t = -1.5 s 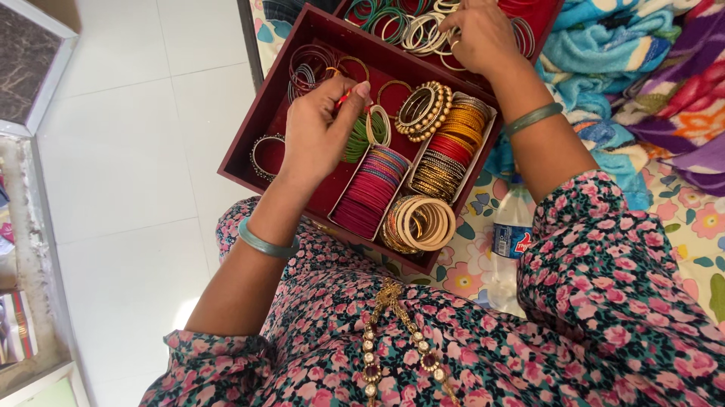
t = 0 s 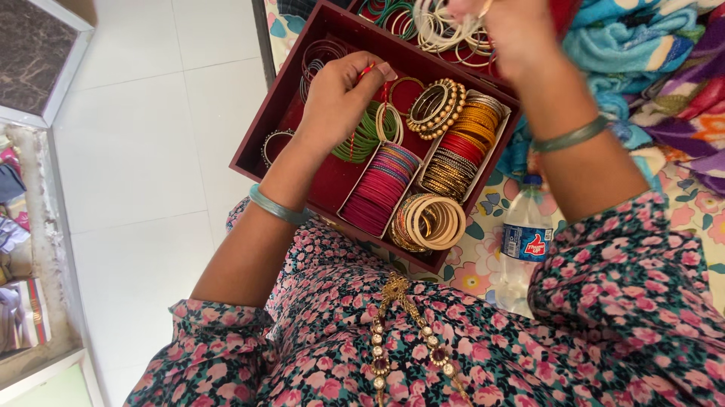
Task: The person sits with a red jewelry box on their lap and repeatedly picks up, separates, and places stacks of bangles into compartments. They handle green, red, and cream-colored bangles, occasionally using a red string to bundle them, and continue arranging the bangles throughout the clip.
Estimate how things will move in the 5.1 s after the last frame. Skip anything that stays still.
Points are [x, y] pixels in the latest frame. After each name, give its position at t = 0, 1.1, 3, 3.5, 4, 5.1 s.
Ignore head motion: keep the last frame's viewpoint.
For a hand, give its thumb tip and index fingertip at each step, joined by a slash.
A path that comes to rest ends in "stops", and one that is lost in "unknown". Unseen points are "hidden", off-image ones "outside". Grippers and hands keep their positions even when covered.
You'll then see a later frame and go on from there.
red string: [368, 71] [349, 71] [387, 68] [381, 92] hidden [369, 89]
small bunch of cream bangles: hidden [467, 18] outside [364, 71] [391, 92] [387, 81]
left hand: [384, 66]/[389, 72] [376, 73]/[371, 68] [410, 84]/[401, 98] [390, 94]/[394, 90] [393, 99]/[407, 85] [381, 88]/[392, 79]

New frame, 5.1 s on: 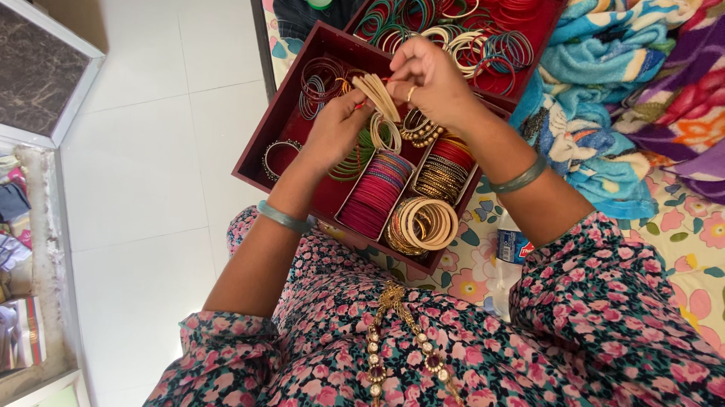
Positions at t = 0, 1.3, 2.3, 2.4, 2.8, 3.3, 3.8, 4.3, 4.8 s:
red string: [360, 105] [341, 69] [362, 86] [363, 86] [364, 86] [369, 84] [356, 107] [354, 113] [316, 118]
light green bangles: [352, 156] [357, 146] [360, 149] [360, 149] [358, 149] [359, 149] [359, 151] [360, 150] [357, 119]
cream bangle bundle: [385, 132] [382, 131] [385, 127] [385, 127] [383, 126] [383, 123] [383, 125] [383, 125] [390, 100]
small bunch of cream bangles: [468, 53] [468, 53] [467, 61] [468, 59] [470, 31] [418, 55] [381, 85] [368, 107] hidden
left hand: [371, 104]/[383, 96] [360, 109]/[367, 111] [370, 98]/[377, 107] [370, 98]/[376, 107] [371, 98]/[376, 106] [377, 98]/[379, 104] [370, 105]/[375, 98] [365, 119]/[379, 104] [295, 82]/[311, 82]
right hand: [390, 87]/[395, 67] [345, 83]/[346, 57] [473, 49]/[473, 36] [470, 47]/[473, 36] [469, 28]/[472, 27] outside/[423, 14] [403, 88]/[373, 34] [383, 102]/[357, 47] [455, 35]/[448, 9]

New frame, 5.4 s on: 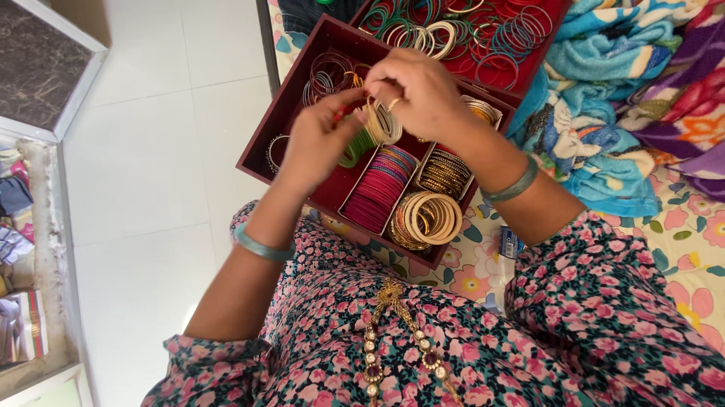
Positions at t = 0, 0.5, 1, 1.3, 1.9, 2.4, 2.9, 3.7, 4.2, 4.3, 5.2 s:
red string: [341, 114] [354, 87] [355, 82] [357, 81] [360, 80] [393, 83] [424, 85] [353, 84] [344, 82] [344, 82] [353, 82]
light green bangles: [355, 147] [353, 158] [352, 158] [352, 157] [352, 158] [359, 161] [352, 142] [350, 149] stops
cream bangle bundle: [382, 122] [378, 129] [378, 129] [378, 128] [378, 128] [387, 136] [383, 121] stops
small bunch of cream bangles: [436, 40] [431, 48] [444, 49] [451, 52] [433, 47] [370, 97] hidden hidden hidden hidden hidden
small bunch of cream bangles: hidden hidden [406, 41] [406, 41] [406, 41] [406, 41] [406, 41] [406, 41] [397, 32] [397, 33] [468, 34]
left hand: [357, 113]/[357, 103] [370, 98]/[376, 111] [371, 94]/[377, 104] [374, 94]/[380, 105] [375, 93]/[374, 112] [376, 122]/[375, 116] [343, 97]/[352, 95] [361, 89]/[371, 101] [356, 90]/[365, 101] [356, 90]/[366, 101] [363, 92]/[372, 103]
right hand: [376, 87]/[376, 85] [453, 55]/[434, 46] [462, 62]/[457, 59] [465, 50]/[467, 41] [454, 21]/[440, 33] [377, 108]/[360, 98] [454, 46]/[452, 41] [414, 15]/[413, 6] [415, 34]/[412, 23] [416, 32]/[415, 23] [490, 29]/[490, 20]

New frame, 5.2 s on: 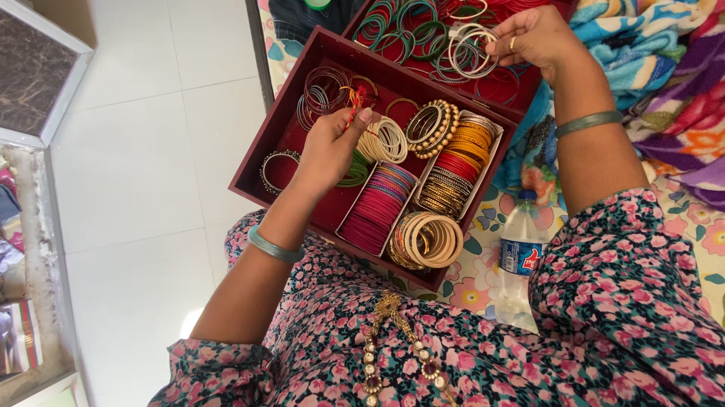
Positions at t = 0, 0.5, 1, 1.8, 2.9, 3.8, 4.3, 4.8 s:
small bunch of cream bangles: [471, 51] [464, 56] [458, 56] [459, 56] [512, 9] [481, 12] [465, 13] [451, 22]
right hand: [492, 44]/[492, 34] [502, 45]/[498, 40] [500, 38]/[499, 37] [473, 43]/[478, 37] outside [474, 8]/[473, 7] [458, 25]/[466, 14] [455, 9]/[454, 8]

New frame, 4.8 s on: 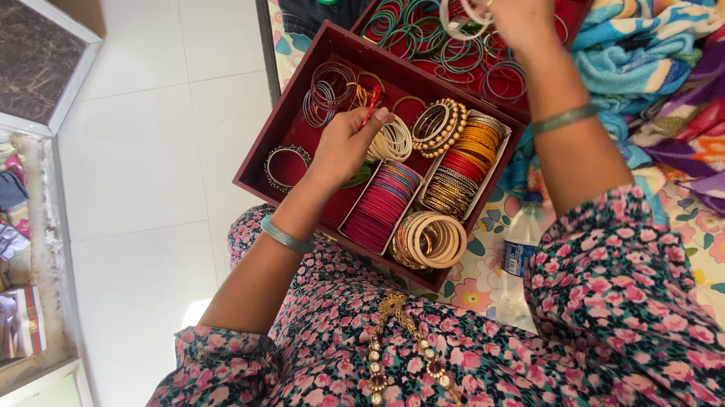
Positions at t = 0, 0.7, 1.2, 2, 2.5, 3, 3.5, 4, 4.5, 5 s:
red string: [373, 101] hidden hidden [384, 113] [380, 114] [381, 113] [382, 111] [389, 119] [395, 127] [394, 94]
light green bangles: [358, 176] hidden hidden [372, 167] [369, 168] [368, 168] [368, 164] [367, 166] [360, 166] [315, 157]
cream bangle bundle: [391, 138] [397, 144] [405, 143] [401, 135] [397, 135] [397, 134] [395, 134] [400, 134] [384, 136] [355, 133]
small bunch of cream bangles: [466, 16] [380, 126] [369, 117] hidden hidden hidden hidden hidden hidden hidden
single cream bangle: hidden hidden hidden [496, 44] [496, 38] [496, 32] [443, 39] [371, 127] [395, 152] hidden
left hand: [385, 110]/[387, 121] [384, 139]/[382, 139] [395, 127]/[391, 121] [389, 116]/[385, 126] [384, 118]/[379, 131] [384, 116]/[382, 125] [384, 116]/[381, 126] [371, 133]/[378, 125] [362, 132]/[365, 122] [214, 115]/[239, 104]
right hand: [470, 3]/[468, 2] [385, 127]/[378, 120] [393, 112]/[393, 104] [509, 46]/[507, 45] [495, 49]/[496, 41] [522, 25]/[520, 18] [461, 57]/[461, 53] [382, 138]/[373, 129] [395, 116]/[391, 108] [434, 58]/[429, 64]

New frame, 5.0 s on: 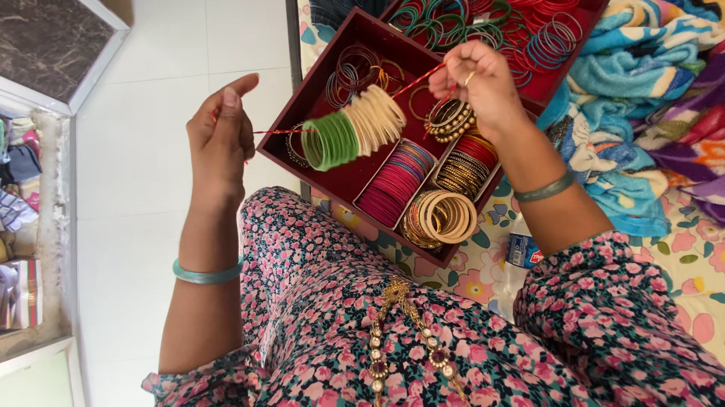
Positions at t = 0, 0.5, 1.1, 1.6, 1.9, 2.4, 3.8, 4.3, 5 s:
red string: [413, 83] [302, 134] [315, 156] [324, 160] [488, 88] [514, 89] [506, 83] [504, 84] [498, 88]
light green bangles: [331, 140] [365, 137] [366, 157] [369, 148] [376, 152] [374, 152] [365, 165] stops
cream bangle bundle: [374, 118] [405, 98] [391, 128] [409, 124] [419, 122] stops
teal blue bangles: [551, 45] [551, 45] [551, 45] [551, 45] [551, 45] [551, 45] [547, 45] [551, 43] [337, 145]
left hand: [232, 88]/[257, 81] [244, 93]/[269, 87] [286, 127]/[306, 123] [319, 142]/[334, 143] [339, 147]/[350, 146] [342, 154]/[342, 147] [334, 155]/[334, 136] [343, 152]/[350, 133] [336, 156]/[327, 116]
right hand: [454, 51]/[449, 56] [450, 50]/[447, 51] [423, 96]/[417, 93] [471, 91]/[474, 86] [504, 79]/[507, 75] [550, 83]/[554, 76] [537, 65]/[547, 60] [562, 22]/[555, 33] [343, 158]/[328, 145]

